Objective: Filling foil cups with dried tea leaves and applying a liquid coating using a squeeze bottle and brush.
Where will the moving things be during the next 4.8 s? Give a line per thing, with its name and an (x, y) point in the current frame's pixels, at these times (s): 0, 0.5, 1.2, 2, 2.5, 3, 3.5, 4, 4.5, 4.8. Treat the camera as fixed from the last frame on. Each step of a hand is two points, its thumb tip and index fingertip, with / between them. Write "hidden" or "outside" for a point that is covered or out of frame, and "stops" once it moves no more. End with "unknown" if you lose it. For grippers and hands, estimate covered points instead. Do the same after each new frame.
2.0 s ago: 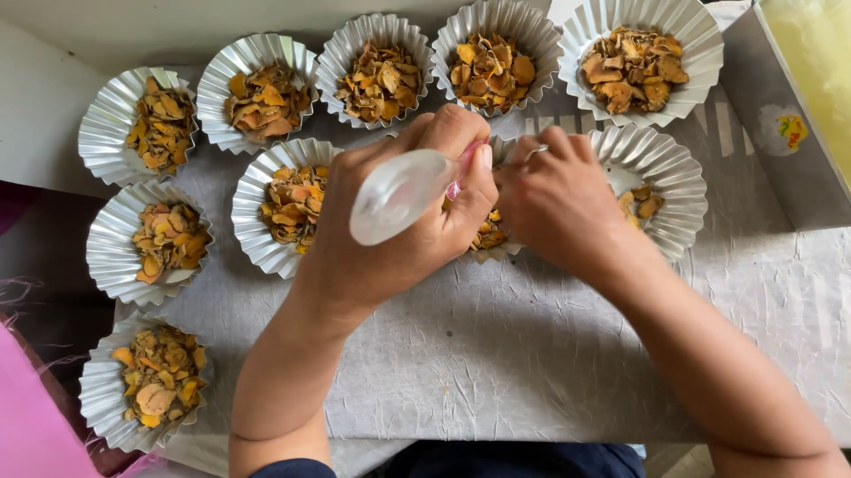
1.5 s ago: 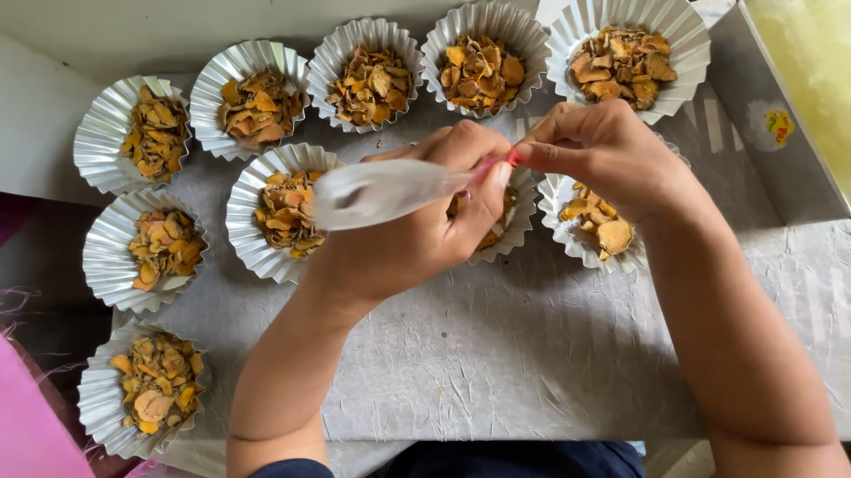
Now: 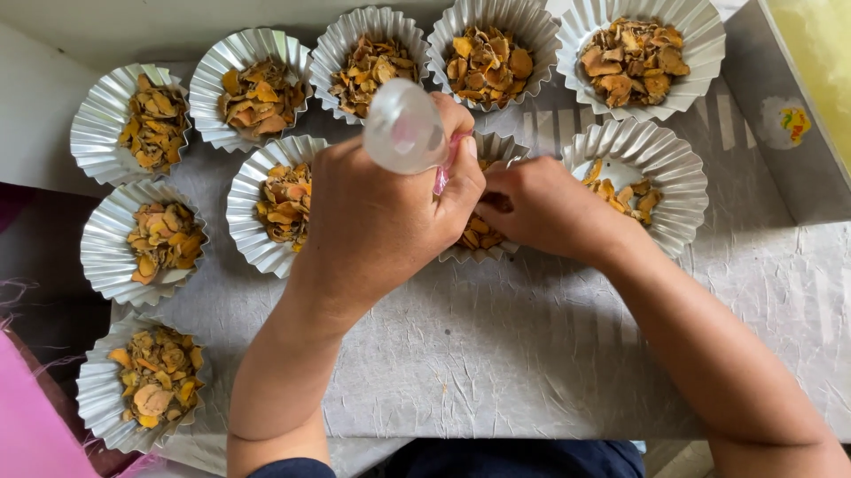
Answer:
clear-handled red silicone brush: (418, 138) (353, 178) (387, 143) (367, 202) (402, 144) (339, 129) (371, 124) (345, 238) (369, 185) (367, 184)
left hand: (464, 137)/(456, 143) (486, 145)/(478, 141) (469, 130)/(464, 141) (503, 146)/(495, 129) (491, 136)/(483, 145) (456, 126)/(450, 144) (460, 127)/(452, 143) (483, 135)/(478, 123) (477, 122)/(470, 119) (469, 130)/(468, 124)
right hand: (478, 209)/(489, 209) (539, 155)/(533, 144) (561, 154)/(544, 159) (526, 149)/(531, 143) (546, 141)/(555, 135) (509, 195)/(506, 182) (483, 205)/(492, 207) (545, 137)/(550, 141) (642, 194)/(653, 191) (484, 194)/(486, 193)

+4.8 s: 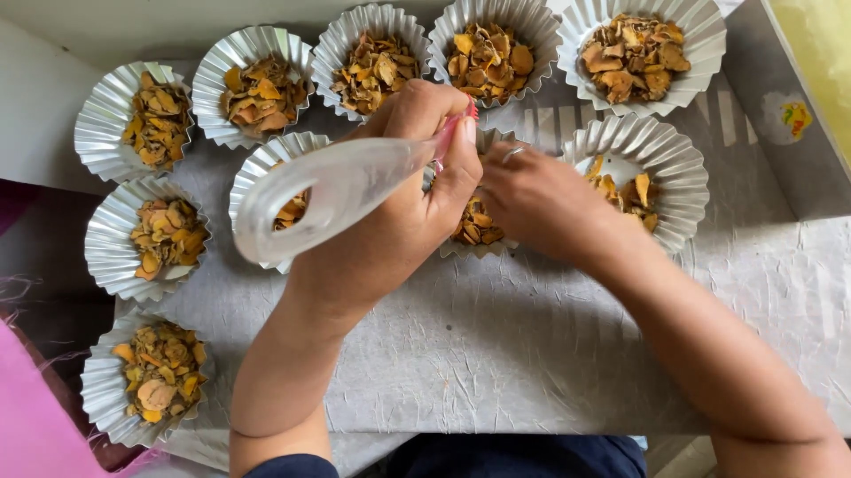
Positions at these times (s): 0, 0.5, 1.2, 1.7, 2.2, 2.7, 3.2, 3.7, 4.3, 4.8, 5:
clear-handled red silicone brush: (366, 179) (376, 224) (418, 200) (450, 201) (445, 165) (458, 162) (478, 165) (448, 105) (477, 109) (452, 110) (374, 167)
left hand: (467, 125)/(466, 120) (494, 142)/(492, 134) (466, 130)/(464, 142) (476, 134)/(465, 139) (469, 131)/(462, 139) (449, 135)/(448, 163) (489, 143)/(484, 142) (463, 127)/(452, 72) (442, 146)/(440, 120) (477, 147)/(470, 150) (494, 143)/(482, 140)
right hand: (484, 191)/(485, 190) (509, 170)/(509, 167) (633, 183)/(652, 182) (481, 197)/(478, 198) (494, 181)/(510, 187) (475, 225)/(474, 202) (519, 168)/(513, 160) (631, 200)/(628, 191) (479, 191)/(505, 204) (514, 142)/(510, 136) (509, 146)/(506, 132)

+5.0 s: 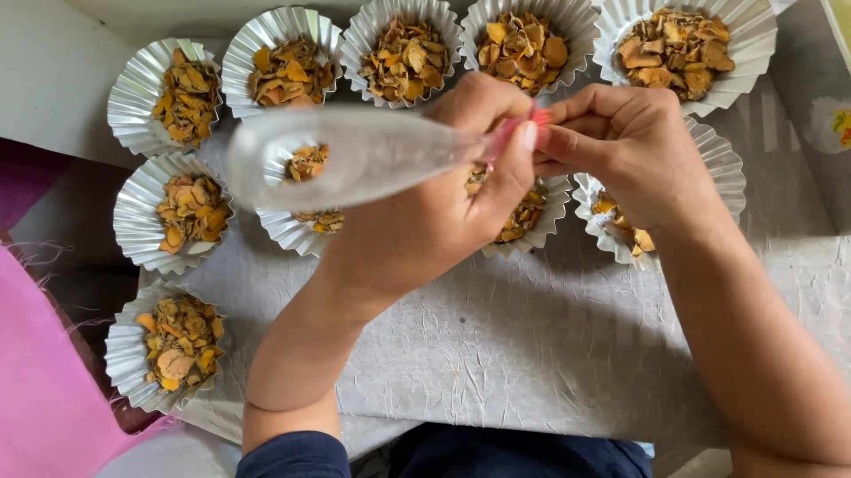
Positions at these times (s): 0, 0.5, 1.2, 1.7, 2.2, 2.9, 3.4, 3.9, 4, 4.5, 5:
clear-handled red silicone brush: (406, 153) (444, 90) (449, 92) (458, 88) (435, 82) (429, 88) (457, 89) (436, 94) (460, 84) (444, 79) (368, 82)
brown dried slice: hidden hidden hidden (545, 129) (603, 144) hidden hidden hidden hidden hidden hidden
left hand: (530, 134)/(518, 130) (495, 130)/(490, 137) (493, 132)/(492, 125) (507, 144)/(505, 152) (495, 134)/(487, 152) (491, 127)/(484, 134) (493, 133)/(498, 124) (518, 135)/(507, 147) (524, 139)/(520, 151) (514, 136)/(510, 148) (480, 123)/(476, 140)
right hand: (539, 140)/(537, 125) (629, 180)/(640, 181) (512, 195)/(512, 190) (557, 133)/(550, 127) (629, 165)/(616, 152) (510, 224)/(516, 195) (521, 193)/(525, 208) (522, 172)/(519, 165) (530, 167)/(524, 157) (576, 156)/(568, 138) (564, 178)/(552, 166)

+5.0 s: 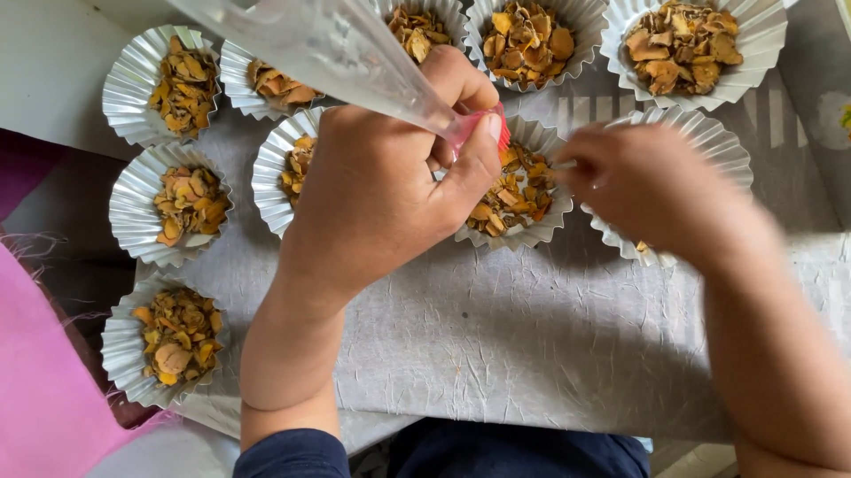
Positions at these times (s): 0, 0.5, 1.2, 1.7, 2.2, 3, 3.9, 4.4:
clear-handled red silicone brush: (372, 69) (409, 72) (437, 119) (449, 71) (460, 78) (434, 76) (456, 64) (449, 73)
broad orange dried slice: hidden hidden hidden hidden hidden (531, 141) (654, 181) hidden
left hand: (488, 113)/(484, 131) (491, 115)/(488, 129) (531, 124)/(520, 132) (506, 109)/(498, 117) (502, 116)/(504, 87) (520, 111)/(508, 123) (505, 115)/(500, 124) (497, 115)/(497, 104)
right hand: (568, 173)/(556, 160) (500, 191)/(505, 188) (551, 149)/(552, 153) (653, 195)/(685, 212) (524, 165)/(513, 146) (531, 155)/(536, 140) (662, 167)/(663, 155) (494, 185)/(493, 181)

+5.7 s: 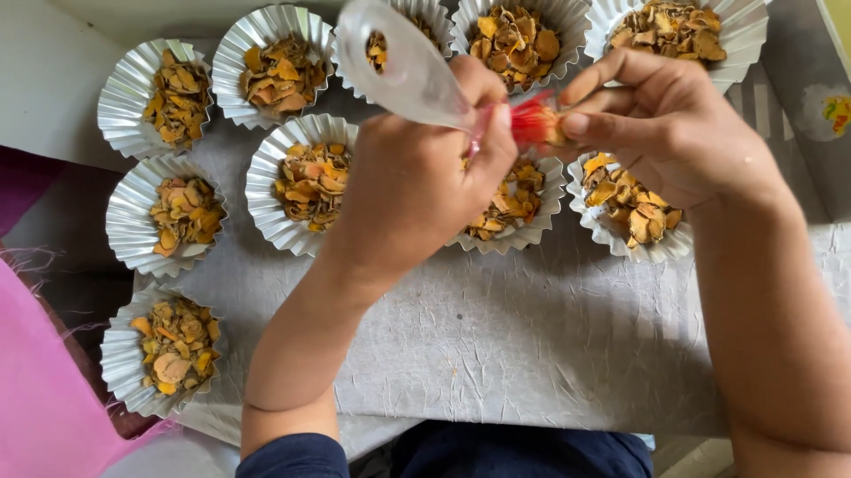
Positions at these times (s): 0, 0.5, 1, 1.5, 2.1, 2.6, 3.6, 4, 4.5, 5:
clear-handled red silicone brush: (432, 86) (408, 69) (410, 69) (408, 124) (412, 63) (398, 67) (464, 78) (455, 81) (445, 80) (448, 79)
round yellow-brown dried slice: hidden hidden hidden hidden hidden hidden (550, 135) (566, 129) hidden hidden
left hand: (502, 104)/(497, 117) (474, 108)/(465, 123) (469, 106)/(462, 115) (515, 116)/(510, 113) (473, 106)/(468, 123) (464, 104)/(457, 118) (503, 127)/(501, 135) (509, 125)/(497, 137) (488, 124)/(483, 130) (483, 121)/(483, 109)
right hand: (579, 131)/(568, 103) (593, 164)/(595, 141) (478, 191)/(487, 172) (533, 139)/(530, 142) (612, 168)/(634, 165) (510, 214)/(522, 204) (553, 141)/(565, 112) (579, 139)/(595, 110) (548, 186)/(540, 166) (501, 206)/(515, 211)

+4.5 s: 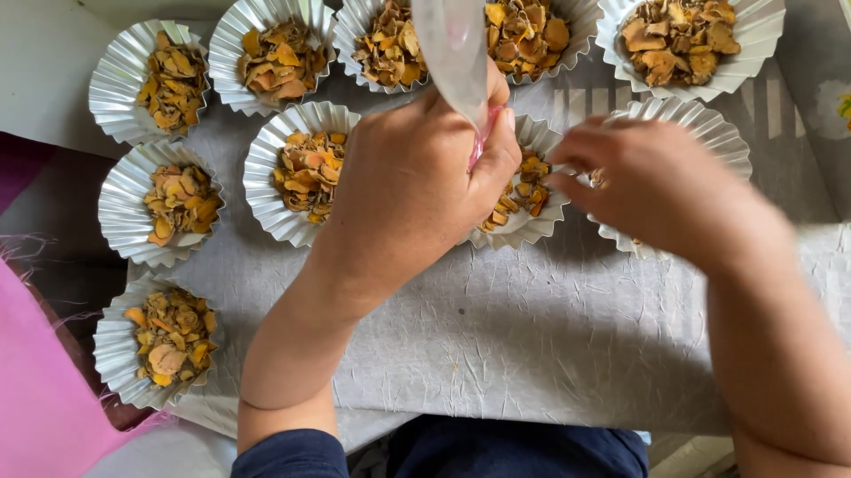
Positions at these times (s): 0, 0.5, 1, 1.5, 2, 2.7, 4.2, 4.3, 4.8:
clear-handled red silicone brush: (456, 69) (459, 68) (491, 70) (403, 67) (410, 64) (436, 69) (471, 72) (431, 61) (433, 62)
small tan dried slice: hidden hidden (544, 122) (611, 143) hidden hidden hidden hidden hidden
pinch of orange dried slices: hidden hidden hidden hidden hidden hidden (539, 121) (554, 112) (633, 156)
left hand: (499, 116)/(494, 122) (494, 113)/(494, 101) (516, 130)/(509, 127) (492, 105)/(480, 128) (486, 105)/(476, 122) (486, 106)/(486, 104) (515, 125)/(518, 128) (497, 117)/(491, 137) (484, 116)/(480, 129)
right hand: (555, 182)/(547, 161) (505, 202)/(519, 207) (551, 139)/(538, 124) (626, 159)/(616, 143) (535, 180)/(520, 163) (501, 189)/(505, 161) (554, 136)/(542, 112) (576, 132)/(563, 109) (644, 164)/(641, 182)

